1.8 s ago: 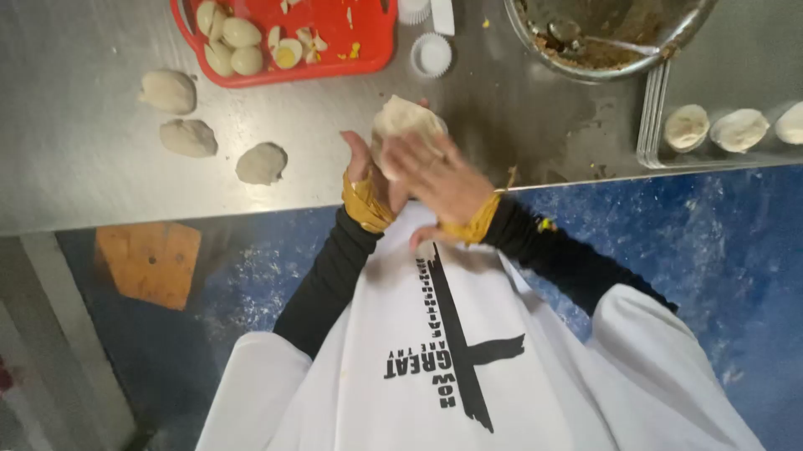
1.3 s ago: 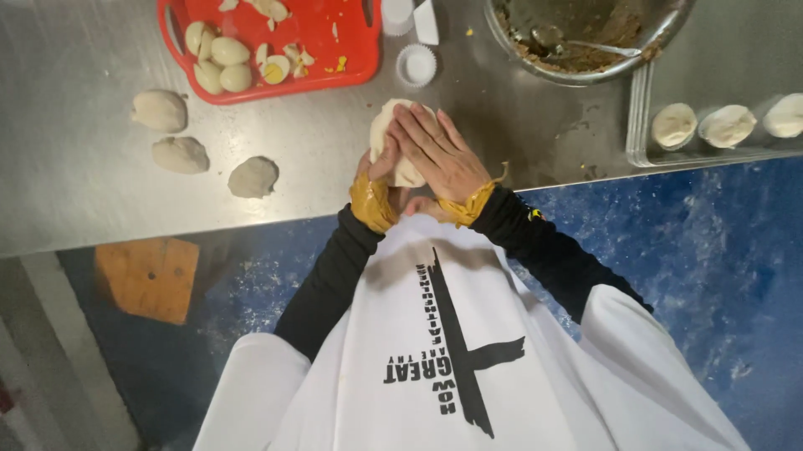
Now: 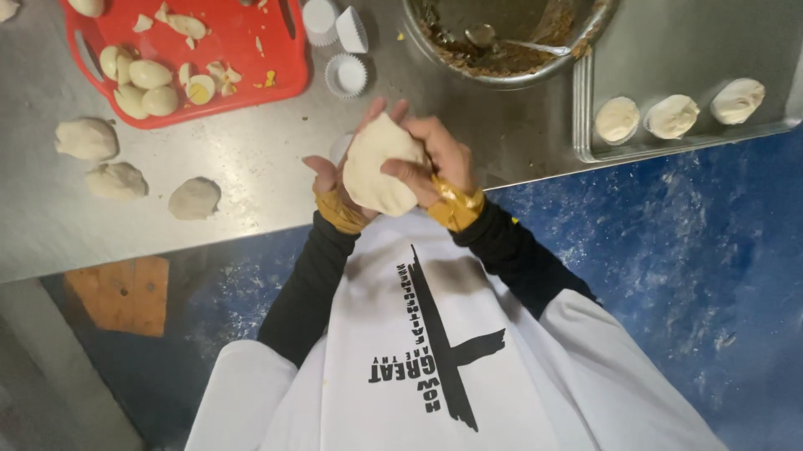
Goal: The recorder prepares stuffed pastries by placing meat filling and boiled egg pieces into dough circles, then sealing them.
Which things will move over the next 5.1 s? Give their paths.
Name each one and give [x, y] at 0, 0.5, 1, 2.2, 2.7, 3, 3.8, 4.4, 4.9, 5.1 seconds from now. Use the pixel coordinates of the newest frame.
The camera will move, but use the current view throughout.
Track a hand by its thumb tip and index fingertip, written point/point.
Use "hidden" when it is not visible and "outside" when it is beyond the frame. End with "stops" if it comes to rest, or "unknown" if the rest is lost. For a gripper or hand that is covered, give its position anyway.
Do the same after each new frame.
flattened dough wrapper: [383, 164] [405, 151] [413, 154] [429, 119] [426, 121] [425, 120] [440, 63] [433, 55] stops
metal serving spoon: [514, 44] [514, 44] [514, 44] outside outside outside hidden hidden hidden hidden
left hand: [305, 158]/[383, 101] [397, 151]/[410, 134] [406, 155]/[418, 145] [431, 122]/[425, 105] [426, 123]/[418, 106] [424, 123]/[417, 106] [444, 66]/[438, 48] [437, 59]/[432, 40] stops
right hand: [384, 168]/[404, 138] [412, 125]/[411, 115] [421, 125]/[421, 116] [575, 22]/[568, 18] [530, 35]/[526, 26] [526, 19]/[520, 11] outside outside outside outside

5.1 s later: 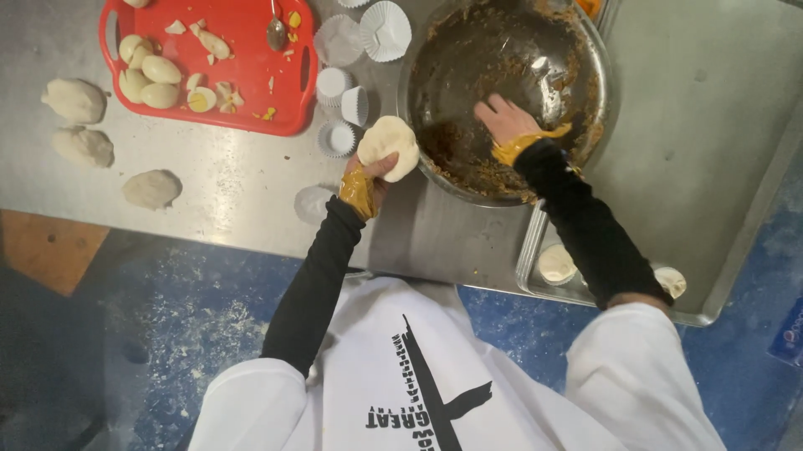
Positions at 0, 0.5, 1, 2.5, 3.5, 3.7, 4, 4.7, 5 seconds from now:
metal serving spoon: hidden hidden hidden [541, 169] [478, 173] [537, 153] [538, 155] hidden hidden
right hand: [496, 129]/[481, 112] [522, 115]/[513, 94] [554, 95]/[555, 81] [568, 160]/[562, 160] [497, 188]/[489, 170] [573, 160]/[563, 154] [550, 149]/[549, 152] [564, 141]/[563, 125] [526, 168]/[525, 158]

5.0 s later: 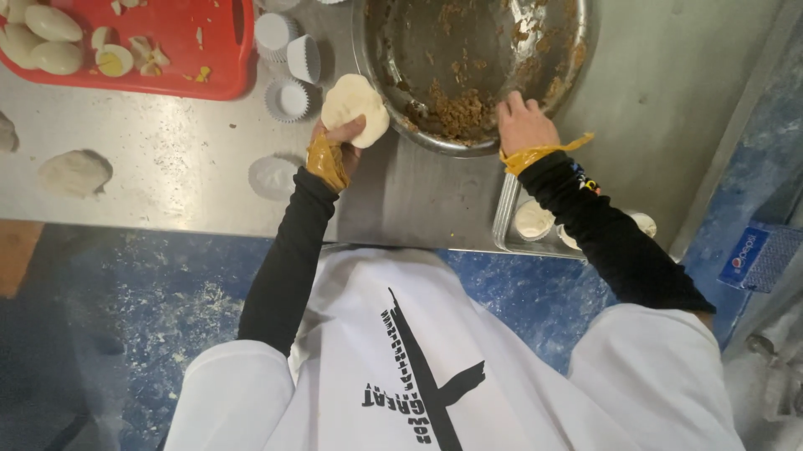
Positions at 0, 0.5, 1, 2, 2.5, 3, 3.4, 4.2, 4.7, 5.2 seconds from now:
flattened dough wrapper: [355, 109] [355, 108] [356, 103] [384, 81] [428, 60] [428, 67] [435, 82] [370, 97] [365, 96] [404, 74]
metal serving spoon: hidden hidden [433, 108] [463, 66] [469, 72] [493, 67] [479, 82] [453, 96] [439, 101] [456, 70]
portion of brown meat filling: [460, 113] [431, 113] [410, 97] [440, 35] [439, 57] [440, 64] [441, 82] [373, 99] [366, 96] [406, 73]
left hand: [359, 120]/[355, 95] [357, 117]/[357, 97] [360, 114]/[358, 91] [368, 68]/[377, 60] [407, 43]/[419, 38] [410, 53]/[425, 45] [419, 68]/[436, 65] [351, 90]/[364, 75] [344, 92]/[357, 72] [384, 56]/[400, 45]
right hand: [507, 124]/[506, 113] [465, 135]/[461, 121] [458, 120]/[447, 109] [481, 87]/[476, 72] [496, 94]/[489, 78] [538, 94]/[525, 81] [521, 84]/[509, 77] [459, 115]/[450, 100] [456, 115]/[442, 99] [489, 103]/[475, 83]

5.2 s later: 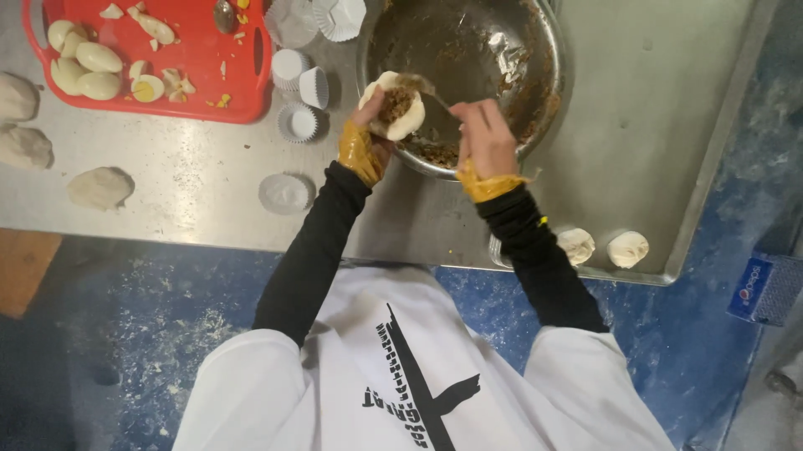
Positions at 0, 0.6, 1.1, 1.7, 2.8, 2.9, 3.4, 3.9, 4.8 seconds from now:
flattened dough wrapper: [394, 105] [396, 100] [361, 114] [358, 116] [397, 98] [399, 97] [397, 109] [379, 150] [259, 192]
metal serving spoon: [439, 101] [433, 137] [431, 129] [430, 121] [440, 104] [437, 109] [456, 106] [467, 114] [467, 114]
portion of brown meat filling: [395, 104] [401, 97] [366, 113] [361, 117] [402, 93] [403, 96] [400, 108] [381, 149] [255, 191]
left hand: [375, 90]/[391, 80] [391, 95]/[393, 78] [359, 112]/[362, 90] [349, 113]/[355, 93] [389, 103]/[394, 75] [391, 101]/[395, 72] [388, 117]/[395, 78] [369, 161]/[380, 116] [253, 195]/[245, 168]
right hand: [471, 130]/[457, 112] [452, 138]/[441, 122] [462, 111]/[453, 102] [453, 137]/[445, 126] [468, 134]/[456, 119] [465, 135]/[454, 120] [482, 130]/[472, 117] [424, 133]/[418, 109] [269, 162]/[263, 151]

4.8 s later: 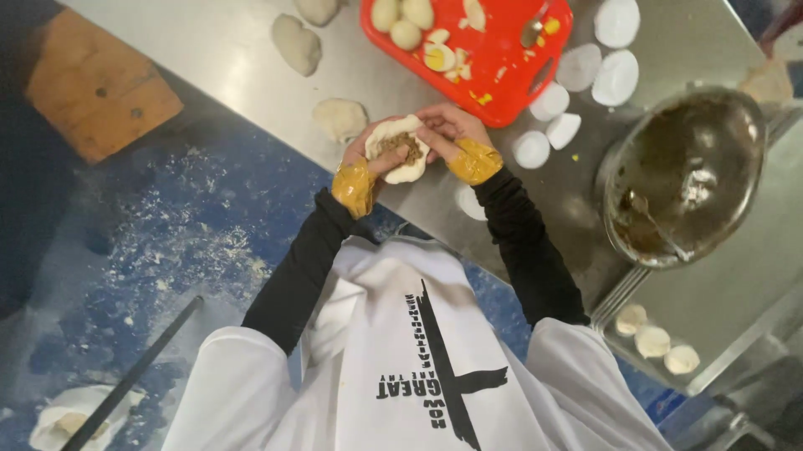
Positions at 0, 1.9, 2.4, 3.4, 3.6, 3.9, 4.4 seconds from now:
flattened dough wrapper: [398, 149] [292, 75] [341, 106] [378, 113] [371, 100] [379, 102] [387, 110]
portion of brown meat filling: [400, 148] [292, 71] [348, 108] [376, 120] [363, 112] [394, 100] [397, 110]
boiled egg piece: hidden hidden [342, 78] [383, 106] [373, 105] [381, 94] [386, 101]
left hand: [402, 151]/[402, 121] [291, 76]/[308, 69] [321, 94]/[342, 61] [378, 119]/[392, 89] [377, 135]/[371, 88] [373, 98]/[397, 77] [380, 109]/[398, 77]
right hand: [424, 129]/[420, 116] outside [343, 89]/[340, 65] [385, 116]/[390, 99] [379, 117]/[378, 104] [384, 112]/[384, 82] [426, 130]/[437, 88]

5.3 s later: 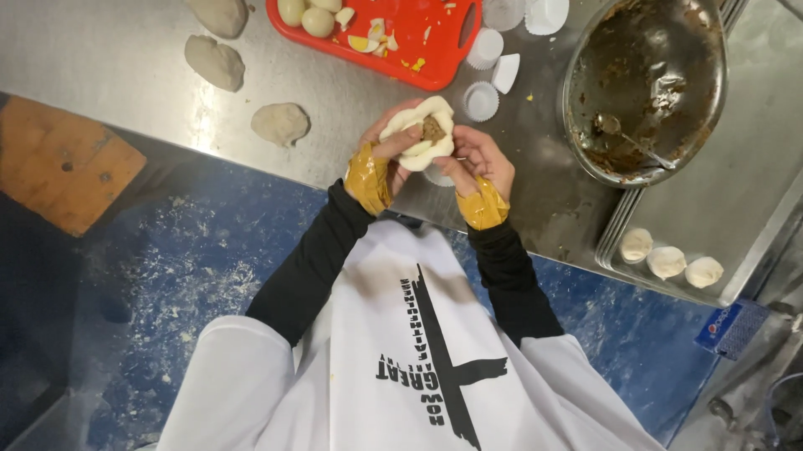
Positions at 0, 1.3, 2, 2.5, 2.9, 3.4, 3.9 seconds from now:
flattened dough wrapper: [419, 133] [419, 138] [415, 119] [405, 130] [399, 136] [409, 125] [395, 137]
portion of brown meat filling: [429, 130] [417, 140] [410, 116] hidden hidden hidden hidden
boiled egg piece: [412, 125] hidden hidden hidden [394, 133] hidden hidden
left hand: [413, 132]/[422, 105] [426, 139]/[426, 106] [405, 124]/[392, 67] [396, 130]/[394, 110] [387, 128]/[403, 119] [362, 94]/[403, 85] [358, 92]/[404, 113]
right hand: [437, 164]/[453, 130] [445, 142]/[449, 116] [434, 142]/[439, 126] [424, 143]/[433, 130] [416, 147]/[420, 135] [421, 140]/[430, 118] [405, 144]/[413, 121]

